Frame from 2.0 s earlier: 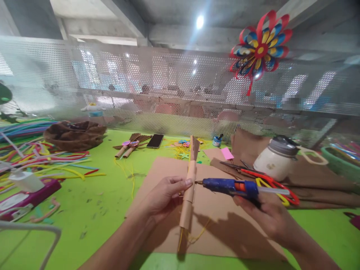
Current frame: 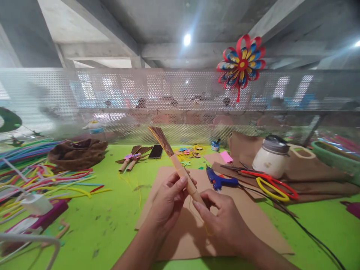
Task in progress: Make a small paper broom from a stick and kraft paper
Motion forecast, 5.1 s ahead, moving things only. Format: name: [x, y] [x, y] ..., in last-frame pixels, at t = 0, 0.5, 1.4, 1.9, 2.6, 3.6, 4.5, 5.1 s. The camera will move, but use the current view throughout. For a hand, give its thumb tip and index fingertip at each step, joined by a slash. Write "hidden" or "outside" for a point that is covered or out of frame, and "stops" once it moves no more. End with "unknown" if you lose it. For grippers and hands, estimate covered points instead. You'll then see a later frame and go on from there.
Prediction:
small kraft paper broom: [181, 171] [180, 172] [182, 174] [182, 173] [185, 174] [183, 175] [186, 178] [183, 176]
left hand: [187, 178]/[189, 173] [188, 180]/[189, 173] [188, 182]/[190, 178] [187, 182]/[192, 177] [190, 184]/[194, 180] [190, 186]/[191, 167] [192, 186]/[190, 168] [189, 182]/[190, 169]
right hand: [196, 203]/[195, 209] [199, 206]/[197, 211] [203, 211]/[198, 192] [206, 210]/[198, 192] [207, 214]/[195, 192] [207, 216]/[197, 192] [207, 219]/[196, 190] [207, 214]/[196, 198]

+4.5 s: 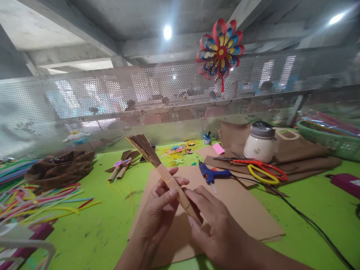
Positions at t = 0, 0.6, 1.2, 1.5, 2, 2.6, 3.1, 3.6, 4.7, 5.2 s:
small kraft paper broom: [170, 182] [166, 181] [166, 178] [168, 179] [171, 179] [173, 179] [173, 180] [176, 179] [181, 186] [181, 184]
left hand: [176, 189]/[175, 170] [173, 185]/[174, 171] [173, 180]/[172, 168] [173, 180]/[173, 170] [180, 183]/[179, 173] [182, 183]/[180, 173] [183, 184]/[180, 173] [188, 186]/[183, 175] [185, 187]/[188, 175] [185, 186]/[186, 175]
right hand: [196, 221]/[181, 193] [195, 216]/[181, 201] [198, 202]/[194, 188] [205, 180]/[210, 194] [190, 202]/[180, 193] [195, 195]/[188, 187] [195, 201]/[186, 194] [192, 203]/[185, 197] [201, 189]/[196, 195] [199, 199]/[192, 205]

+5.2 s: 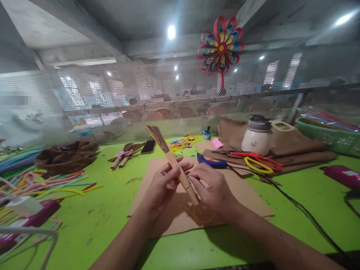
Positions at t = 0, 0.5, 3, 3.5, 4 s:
small kraft paper broom: [177, 167] [175, 168] hidden [159, 178] [159, 178]
right hand: [192, 178]/[186, 183] [193, 175]/[193, 182] outside [192, 192]/[191, 195] [195, 182]/[201, 192]

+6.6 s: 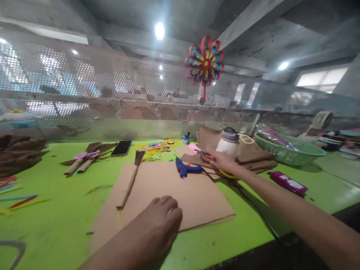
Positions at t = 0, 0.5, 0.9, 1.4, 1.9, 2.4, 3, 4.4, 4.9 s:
large kraft paper sheet: [163, 194] [166, 187] [173, 176] [173, 182] [174, 177] [172, 174] [171, 175] [172, 167] [173, 167]
left hand: [177, 222]/[179, 228] [153, 226]/[164, 224] [137, 208]/[145, 208] [138, 216]/[143, 218] [144, 200]/[144, 204] [142, 197]/[139, 200] [133, 199]/[134, 201] [135, 186]/[138, 181] [133, 189]/[141, 177]
right hand: [212, 160]/[213, 161] [210, 214]/[204, 214] [211, 185]/[209, 186] [213, 209]/[210, 213] [210, 188]/[209, 193] [192, 218]/[194, 221] [202, 196]/[196, 196] [187, 194]/[186, 187] [201, 195]/[197, 195]

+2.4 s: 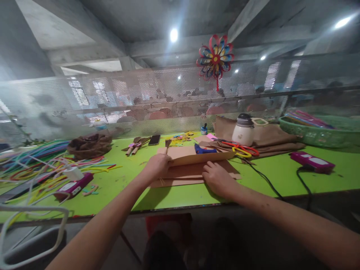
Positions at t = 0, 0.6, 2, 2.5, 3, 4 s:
large kraft paper sheet: [191, 155] [190, 155] [191, 151] [192, 152] [191, 159] [186, 173]
left hand: [170, 163]/[169, 166] [166, 164]/[166, 167] [166, 156]/[167, 155] [165, 158]/[169, 153] [166, 174]/[167, 175] [179, 172]/[182, 172]
right hand: [205, 178]/[207, 181] [210, 161]/[206, 162] [202, 166]/[201, 162] [213, 166]/[210, 167] [210, 179]/[208, 183] [219, 151]/[218, 154]

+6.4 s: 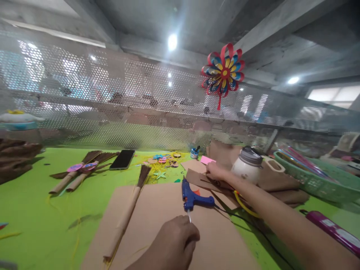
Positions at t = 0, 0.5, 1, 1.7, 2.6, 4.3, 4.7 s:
kraft paper offcut: [208, 185] [208, 185] [208, 185] [205, 182] [209, 180] [211, 180] [197, 233]
right hand: [205, 173]/[205, 170] [206, 174]/[205, 169] [212, 185]/[213, 184] [210, 185]/[211, 185] [210, 177]/[209, 177] [222, 173]/[217, 174] [198, 212]/[196, 214]

